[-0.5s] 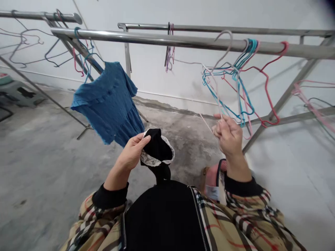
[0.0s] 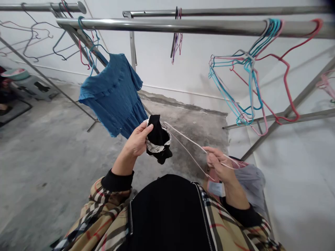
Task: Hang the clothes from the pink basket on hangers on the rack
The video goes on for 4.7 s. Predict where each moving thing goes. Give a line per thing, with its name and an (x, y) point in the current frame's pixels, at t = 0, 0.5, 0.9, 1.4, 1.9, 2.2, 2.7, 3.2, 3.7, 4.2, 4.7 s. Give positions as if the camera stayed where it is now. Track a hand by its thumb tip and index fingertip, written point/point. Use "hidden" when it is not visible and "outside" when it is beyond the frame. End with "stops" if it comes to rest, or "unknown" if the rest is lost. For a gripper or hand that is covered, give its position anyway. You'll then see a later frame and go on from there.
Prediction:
black top with white lace collar: (158, 141) (158, 146) (161, 143) (169, 149) (157, 151) (158, 149) (165, 146) (164, 141) (166, 144) (175, 147) (176, 150)
pale pinkish-white wire hanger: (202, 153) (191, 158) (189, 152) (185, 146) (182, 140) (169, 132) (162, 133) (161, 129) (166, 131) (177, 131) (173, 135)
left hand: (156, 125)/(157, 122) (161, 130)/(162, 127) (186, 160)/(190, 153) (169, 140)/(173, 137) (158, 133)/(161, 128) (142, 130)/(143, 125) (135, 134)/(137, 130) (137, 132)/(139, 129) (147, 132)/(149, 131) (133, 129)/(133, 125) (153, 136)/(154, 130)
right hand: (209, 156)/(202, 150) (192, 155)/(187, 158) (182, 150)/(184, 154) (187, 144)/(187, 143) (181, 145)/(180, 143) (186, 139)/(185, 139) (204, 131)/(200, 127) (196, 136)/(197, 124) (188, 134)/(184, 133) (204, 138)/(200, 132) (200, 144)/(196, 137)

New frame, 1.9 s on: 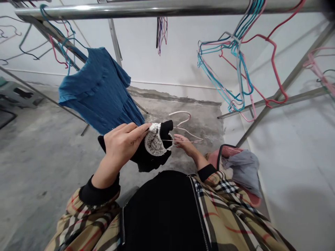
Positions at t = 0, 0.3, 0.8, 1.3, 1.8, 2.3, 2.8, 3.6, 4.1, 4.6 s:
black top with white lace collar: (152, 148) (152, 146) (158, 142) (157, 138) (160, 141) (170, 142) (172, 144) (169, 151) (174, 147) (158, 134)
pale pinkish-white wire hanger: (175, 134) (161, 128) (154, 129) (153, 125) (158, 127) (169, 126) (166, 130) (165, 141) (168, 134) (155, 124)
left hand: (146, 130)/(149, 124) (129, 129)/(130, 123) (124, 134)/(126, 128) (126, 131)/(128, 128) (136, 130)/(139, 128) (121, 129)/(121, 124) (144, 133)/(144, 127) (148, 138)/(149, 137) (148, 137)/(151, 129) (174, 137)/(175, 132)
right hand: (175, 139)/(174, 137) (179, 132)/(178, 133) (195, 123)/(192, 120) (188, 129)/(187, 116) (179, 128)/(175, 127) (195, 129)/(191, 124) (192, 136)/(188, 130) (192, 140)/(187, 136) (190, 138)/(187, 133) (171, 140)/(172, 128)

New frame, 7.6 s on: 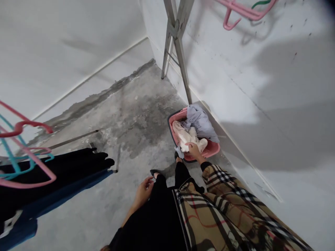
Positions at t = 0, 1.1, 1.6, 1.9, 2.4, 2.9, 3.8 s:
white lace top: (189, 138) (162, 150) (148, 163) (153, 164) (141, 179) (138, 187) (122, 194)
right hand: (184, 143)/(184, 142) (167, 195)/(165, 191) (130, 187)/(134, 176) (84, 191)/(81, 176) outside outside outside

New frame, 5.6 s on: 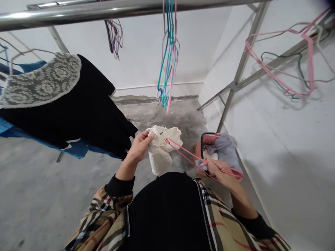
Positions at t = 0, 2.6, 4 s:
white lace top: (162, 146) (172, 151) (169, 154)
red hanger: (202, 162) (182, 146) (169, 146)
left hand: (156, 134)/(157, 131) (154, 150)/(157, 145) (152, 149)/(154, 145)

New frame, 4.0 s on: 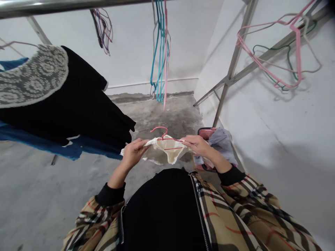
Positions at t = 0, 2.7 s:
white lace top: (165, 149) (89, 97)
red hanger: (165, 140) (42, 41)
bunch of blue, grey and pink hangers: (161, 56) (167, 53)
left hand: (148, 145)/(150, 141) (176, 63)/(168, 41)
right hand: (184, 143)/(178, 143) (191, 154)/(188, 148)

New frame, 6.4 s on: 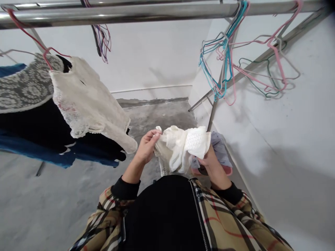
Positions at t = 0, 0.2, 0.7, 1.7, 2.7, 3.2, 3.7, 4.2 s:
white textured garment: (182, 148) (179, 141) (183, 145) (157, 144) (187, 141) (187, 147) (166, 144) (168, 152)
left hand: (160, 134)/(160, 134) (142, 124)/(140, 123) (172, 145)/(171, 139) unknown
right hand: (197, 141)/(192, 135) (213, 135)/(206, 128) (183, 142)/(182, 137) (173, 136)/(171, 133) (204, 121)/(204, 121) (195, 126)/(194, 127) (170, 145)/(173, 135) (217, 106)/(216, 98)

